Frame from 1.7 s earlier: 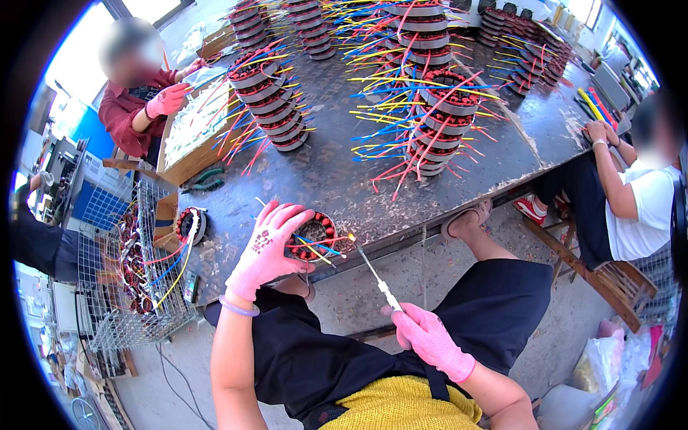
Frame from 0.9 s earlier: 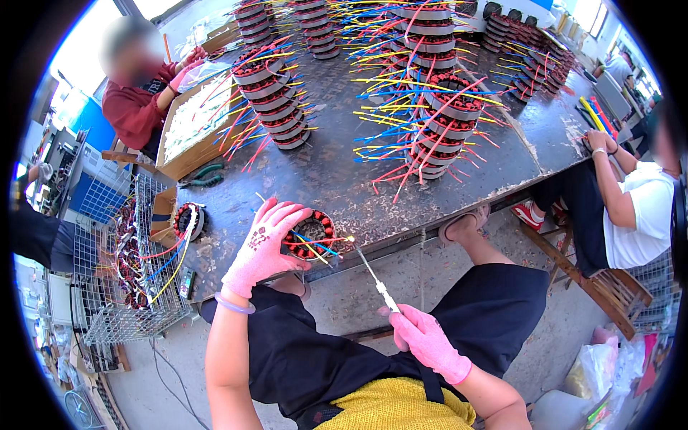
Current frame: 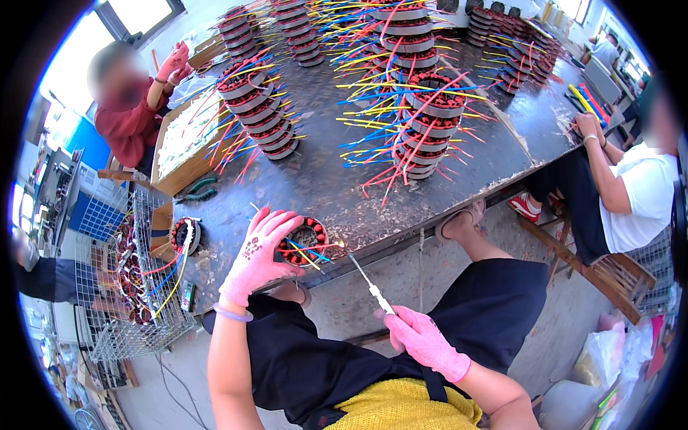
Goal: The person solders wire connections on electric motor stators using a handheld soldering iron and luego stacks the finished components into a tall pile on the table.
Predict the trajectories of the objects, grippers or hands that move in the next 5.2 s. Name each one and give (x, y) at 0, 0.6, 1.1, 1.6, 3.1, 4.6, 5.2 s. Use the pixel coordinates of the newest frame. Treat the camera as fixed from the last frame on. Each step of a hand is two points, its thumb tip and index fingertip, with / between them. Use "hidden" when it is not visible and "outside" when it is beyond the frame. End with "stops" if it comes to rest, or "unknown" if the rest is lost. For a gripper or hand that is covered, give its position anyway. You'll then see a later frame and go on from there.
soldering torch with white handle: (377, 293) (377, 294) (377, 295) (377, 295) hidden (474, 277) (439, 290)

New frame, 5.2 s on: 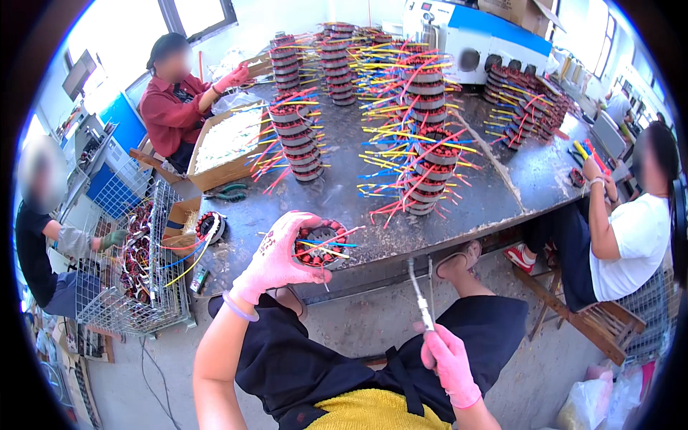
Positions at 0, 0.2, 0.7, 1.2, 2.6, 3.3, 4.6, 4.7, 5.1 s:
soldering torch with white handle: (424, 306) (388, 315) (375, 312) (373, 312) (371, 312) (376, 313) (371, 318) stops
left hand: (328, 280)/(318, 221) (320, 280)/(316, 232) stops
right hand: (428, 335)/(415, 328) (396, 338)/(384, 334) (384, 335)/(373, 334) (381, 335)/(371, 334) (380, 333)/(369, 333) (383, 335)/(372, 334) (380, 341)/(369, 339) stops

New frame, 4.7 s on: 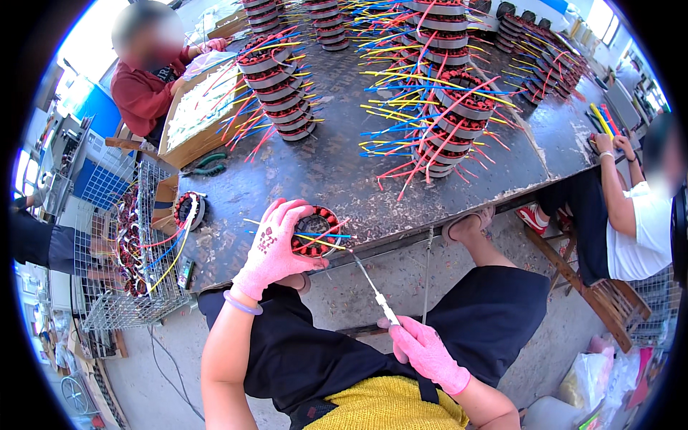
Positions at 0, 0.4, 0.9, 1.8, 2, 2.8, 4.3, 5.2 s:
soldering torch with white handle: (382, 302) (383, 302) (382, 302) (383, 302) (389, 301) (498, 272) (507, 262) (520, 255)
motor stator with colored wires: (315, 232) (315, 233) (314, 232) (314, 233) (314, 234) (235, 78) (265, 48) (262, 53)
left hand: (322, 264)/(312, 209) (322, 264)/(310, 210) (321, 264)/(310, 209) (323, 265)/(312, 210) (323, 263)/(310, 209) (249, 113)/(220, 56) (278, 66)/(262, 29) (300, 135)/(267, 132)
right hand: (394, 331)/(381, 325) (393, 330)/(382, 327) (393, 330)/(381, 326) (394, 329)/(381, 325) (400, 328)/(387, 324) (503, 302)/(492, 325) (508, 294)/(498, 317) (523, 289)/(501, 282)

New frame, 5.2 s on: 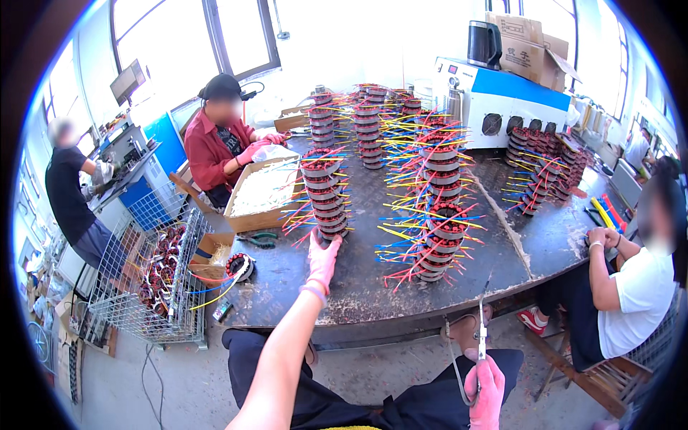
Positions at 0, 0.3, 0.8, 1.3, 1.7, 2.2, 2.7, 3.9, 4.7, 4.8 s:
soldering torch with white handle: (483, 335) (492, 327) (495, 315) (499, 308) (498, 307) (500, 310) (508, 307) (502, 300) (508, 287) (507, 285)
motor stator with colored wires: (320, 163) (323, 162) (320, 162) (326, 159) (322, 157) (322, 159) (322, 158) (321, 153) stops
stack of wired motor stators: (327, 201) (330, 200) (328, 198) (335, 195) (332, 195) (332, 196) (331, 194) (331, 188) stops
left hand: (338, 236)/(313, 227) (350, 229)/(314, 221) (346, 233)/(314, 216) (346, 232)/(322, 209) (340, 231)/(326, 206) (357, 226)/(320, 220) (356, 224)/(322, 216) (357, 216)/(319, 216) (346, 223)/(318, 205) (345, 222)/(319, 204)
right hand: (483, 360)/(467, 356) (492, 351)/(483, 371) (496, 339)/(480, 346) (499, 332)/(486, 344) (500, 330)/(492, 353) (502, 331)/(493, 355) (508, 330)/(498, 351) (503, 322)/(495, 344) (508, 309)/(500, 332) (508, 307)/(500, 329)

